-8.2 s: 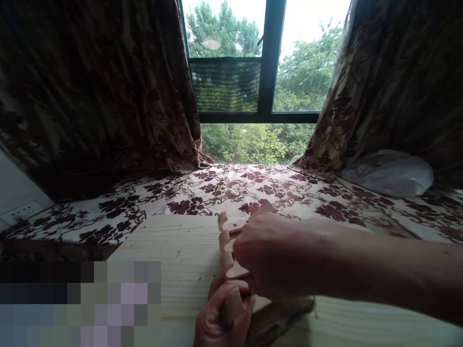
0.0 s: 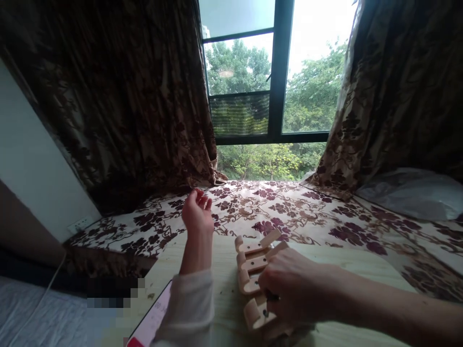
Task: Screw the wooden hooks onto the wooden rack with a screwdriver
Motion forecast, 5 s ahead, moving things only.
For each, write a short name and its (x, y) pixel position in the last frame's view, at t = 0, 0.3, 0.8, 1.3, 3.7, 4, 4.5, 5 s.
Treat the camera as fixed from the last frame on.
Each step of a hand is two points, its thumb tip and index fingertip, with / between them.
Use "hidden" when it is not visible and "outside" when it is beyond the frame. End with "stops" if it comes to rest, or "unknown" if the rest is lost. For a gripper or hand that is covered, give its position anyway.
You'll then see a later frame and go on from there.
black-handled screwdriver: (268, 298) (266, 292) (264, 290) (270, 287) hidden hidden (261, 283) hidden
left hand: (203, 184)/(205, 184) (242, 226)/(244, 227) (251, 319)/(260, 290) (255, 311)/(259, 287) unknown
right hand: (276, 301)/(277, 303) (273, 298)/(277, 301) (273, 292)/(277, 295) (275, 290)/(281, 294) (260, 287)/(266, 286) (259, 284)/(267, 281) (267, 287)/(266, 283) (268, 288)/(268, 286)

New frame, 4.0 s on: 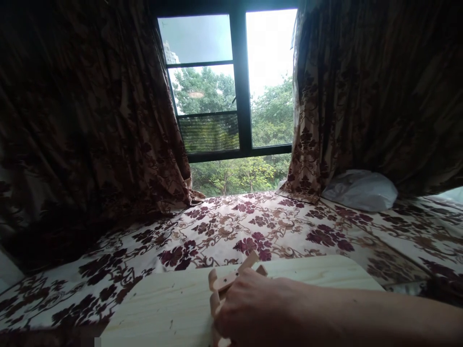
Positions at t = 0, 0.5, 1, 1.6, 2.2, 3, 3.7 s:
black-handled screwdriver: hidden (235, 344) hidden hidden hidden (263, 340) outside
right hand: outside/(243, 338) outside/(242, 341) outside/(244, 345) outside outside (277, 341)/(268, 342) outside

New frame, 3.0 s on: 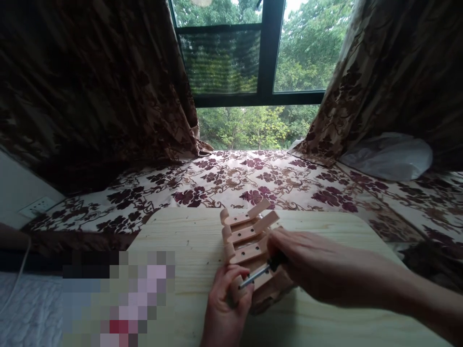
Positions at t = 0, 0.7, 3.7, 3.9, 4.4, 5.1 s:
black-handled screwdriver: (271, 265) (258, 269) hidden (296, 311) (302, 324) (301, 324)
small black screw: hidden (251, 281) (270, 287) stops
left hand: (249, 283)/(248, 274) (242, 300)/(242, 277) (260, 307)/(257, 279) (263, 306)/(254, 279) (264, 310)/(251, 280) (267, 288)/(273, 280)
right hand: (284, 268)/(275, 267) (266, 275)/(256, 277) (283, 298)/(272, 285) (286, 300)/(274, 288) (292, 302)/(272, 288) (295, 300)/(266, 289)

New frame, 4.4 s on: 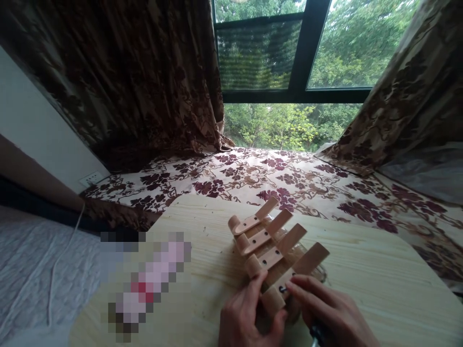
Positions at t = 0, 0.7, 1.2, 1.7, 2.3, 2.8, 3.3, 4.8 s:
black-handled screwdriver: (316, 334) (316, 332) (315, 331) (343, 313) (319, 291) (302, 283) (292, 283) hidden
left hand: (275, 308)/(265, 274) (281, 287)/(288, 280) (275, 282)/(287, 285) (273, 282)/(285, 288) (276, 283)/(285, 288) (275, 281)/(282, 289) (269, 282)/(281, 283) (275, 274)/(283, 277)
right hand: (307, 309)/(286, 288) (311, 307)/(281, 287) (311, 314)/(279, 289) (380, 328)/(333, 303) (345, 300)/(327, 308) (324, 294)/(309, 300) (307, 275)/(320, 298) unknown

